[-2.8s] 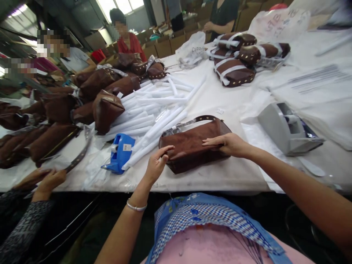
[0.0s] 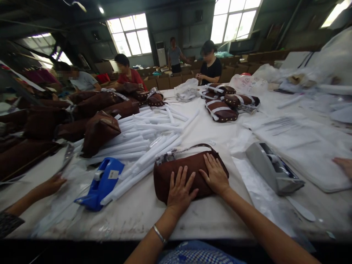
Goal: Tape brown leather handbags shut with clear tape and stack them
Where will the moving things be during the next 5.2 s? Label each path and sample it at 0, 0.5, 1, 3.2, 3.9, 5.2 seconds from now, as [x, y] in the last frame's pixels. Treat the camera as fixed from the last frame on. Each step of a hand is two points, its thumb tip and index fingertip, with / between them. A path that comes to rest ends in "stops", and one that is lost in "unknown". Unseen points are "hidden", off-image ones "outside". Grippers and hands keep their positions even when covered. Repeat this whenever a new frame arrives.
brown leather handbag: [190, 175] [188, 179] [190, 178] [181, 174] [193, 189] [190, 186]
left hand: [196, 189]/[195, 173] [183, 200]/[180, 185] [183, 200]/[179, 184] [180, 200]/[181, 188] [180, 258]/[193, 255] [187, 206]/[182, 188]
right hand: [203, 167]/[209, 150] [199, 170]/[202, 152] [184, 176]/[185, 159] [198, 177]/[194, 172] [201, 203]/[186, 194] [186, 191]/[181, 176]

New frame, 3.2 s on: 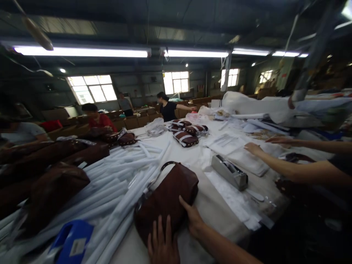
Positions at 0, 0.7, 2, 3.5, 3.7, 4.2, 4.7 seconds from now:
brown leather handbag: [167, 202] [180, 208] [178, 211] [177, 218] [182, 218] [180, 215] [178, 212]
white foam tube: hidden hidden hidden [135, 180] [139, 177] [206, 261] [187, 257]
left hand: [172, 233]/[170, 216] outside/[191, 249] [181, 236]/[171, 216] [180, 238]/[170, 218] [181, 238]/[171, 218] [169, 255]/[177, 223] [176, 262]/[177, 223]
right hand: [182, 197]/[178, 195] [191, 218]/[176, 216] [176, 219]/[167, 204] [143, 176]/[138, 174] [157, 181]/[152, 171] [218, 248]/[208, 243] [198, 240]/[193, 243]

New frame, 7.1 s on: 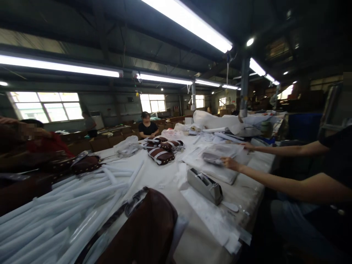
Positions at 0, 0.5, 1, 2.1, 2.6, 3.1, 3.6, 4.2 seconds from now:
brown leather handbag: hidden [138, 214] outside outside outside outside outside outside
white foam tube: hidden [161, 225] outside outside outside outside outside outside

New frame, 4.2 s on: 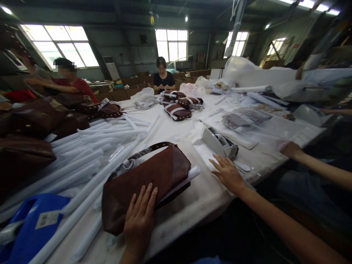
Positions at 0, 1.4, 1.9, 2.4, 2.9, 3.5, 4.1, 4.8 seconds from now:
brown leather handbag: [146, 186] [136, 175] [134, 173] [150, 181] [159, 187] [153, 185] stops
white foam tube: [171, 191] [152, 171] [149, 168] [169, 190] [172, 203] [166, 200] [163, 201] [147, 214]
translucent white wrapping strip: [217, 167] [192, 191] [186, 191] [191, 201] [185, 203] [165, 150] [175, 176] [177, 176]
left hand: [147, 206]/[156, 190] [136, 195]/[128, 181] [133, 194]/[124, 180] [150, 205]/[156, 191] [164, 206]/[170, 193] [157, 203]/[164, 191] [155, 201]/[163, 189] [169, 199]/[179, 186]
right hand: [213, 171]/[208, 163] [180, 182]/[177, 170] [176, 175]/[169, 168] [183, 147]/[180, 144] [166, 155]/[169, 153] [164, 147]/[166, 146] [185, 186]/[173, 187] [195, 211]/[187, 212]

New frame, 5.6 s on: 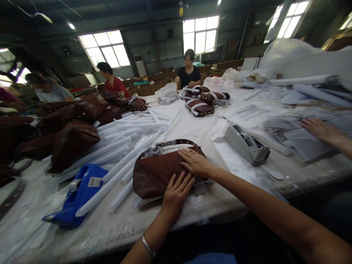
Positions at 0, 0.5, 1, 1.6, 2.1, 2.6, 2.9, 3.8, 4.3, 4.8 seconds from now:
translucent white wrapping strip: [195, 175] [195, 176] [192, 167] stops
left hand: [186, 189]/[195, 179] [188, 190]/[195, 180] [185, 189]/[195, 178] [185, 189]/[195, 179] [184, 188]/[194, 177] [186, 189]/[196, 180] [185, 191]/[195, 179] [192, 186]/[195, 177] stops
right hand: [183, 164]/[178, 153] [177, 165]/[173, 157] [207, 188]/[198, 180] [209, 182]/[197, 177] [205, 185]/[198, 187] [208, 196]/[202, 186] [198, 183]/[196, 175] [208, 224]/[197, 210] [213, 210]/[203, 210] [213, 211]/[204, 210]

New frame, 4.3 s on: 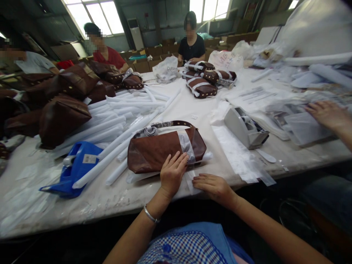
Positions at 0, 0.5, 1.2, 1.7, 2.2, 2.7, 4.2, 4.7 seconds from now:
right hand: [203, 186]/[193, 186] [203, 187]/[195, 186] [194, 155]/[189, 154] [189, 150]/[185, 149] [187, 148]/[189, 150] [211, 137]/[209, 130] [270, 154]/[265, 151] [200, 179]/[200, 178]

